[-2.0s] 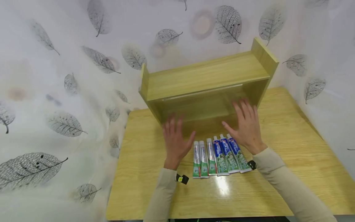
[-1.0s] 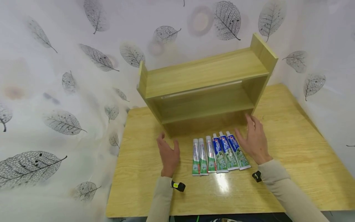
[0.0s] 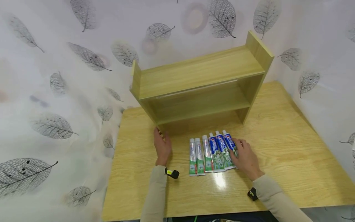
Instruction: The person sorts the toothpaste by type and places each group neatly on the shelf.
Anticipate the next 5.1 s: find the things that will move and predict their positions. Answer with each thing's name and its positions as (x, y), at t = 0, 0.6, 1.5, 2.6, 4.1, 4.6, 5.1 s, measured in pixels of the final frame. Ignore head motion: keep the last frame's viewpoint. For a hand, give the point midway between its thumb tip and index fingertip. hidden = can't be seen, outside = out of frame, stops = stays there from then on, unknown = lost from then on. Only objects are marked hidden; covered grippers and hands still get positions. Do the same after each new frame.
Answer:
blue and green Crest toothpaste tube: (232, 149) (233, 149) (234, 149) (237, 133) (241, 102) (245, 80) (244, 67)
right hand: (232, 145) (233, 149) (234, 148) (237, 135) (242, 104) (245, 80) (245, 66)

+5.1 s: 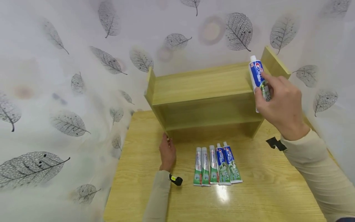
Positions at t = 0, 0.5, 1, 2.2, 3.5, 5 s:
blue and green Crest toothpaste tube: (260, 82) (256, 75) stops
right hand: (261, 80) (256, 70) (254, 67) (253, 103) (240, 137) (230, 164)

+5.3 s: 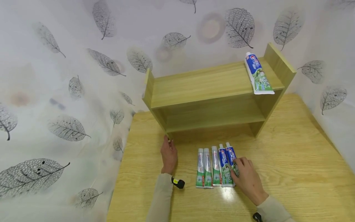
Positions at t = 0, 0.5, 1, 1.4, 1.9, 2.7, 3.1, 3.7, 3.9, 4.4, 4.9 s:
blue and green Crest toothpaste tube: (233, 163) (233, 163) (234, 163) (233, 164) (233, 164) (235, 158) (236, 154) (235, 149) (236, 147) (240, 140) (242, 132)
right hand: (232, 167) (233, 169) (234, 169) (233, 169) (234, 169) (235, 166) (237, 163) (237, 159) (238, 156) (243, 150) (246, 141)

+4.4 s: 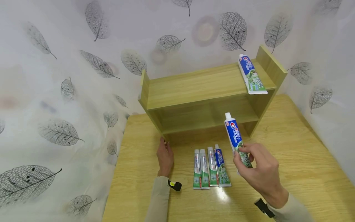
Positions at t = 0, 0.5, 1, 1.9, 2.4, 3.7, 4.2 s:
blue and green Crest toothpaste tube: (237, 142) (240, 134) (245, 121) (241, 100) (239, 95) (226, 81) (224, 80)
right hand: (240, 153) (243, 144) (248, 130) (245, 109) (242, 103) (227, 83) (225, 80)

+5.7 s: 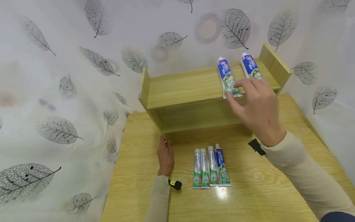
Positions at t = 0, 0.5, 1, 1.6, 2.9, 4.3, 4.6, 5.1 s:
right hand: (232, 89) (234, 103) (232, 118) (225, 140) (221, 170) stops

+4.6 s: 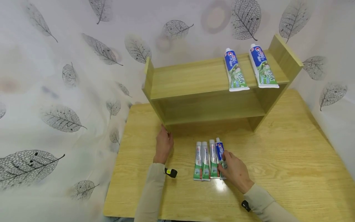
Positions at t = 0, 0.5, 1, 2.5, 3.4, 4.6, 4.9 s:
blue and green Crest toothpaste tube: (221, 158) (222, 158) (223, 155) (220, 127) (213, 84) (198, 74) (197, 74)
right hand: (221, 163) (222, 163) (224, 160) (223, 135) (214, 89) (196, 74) (195, 74)

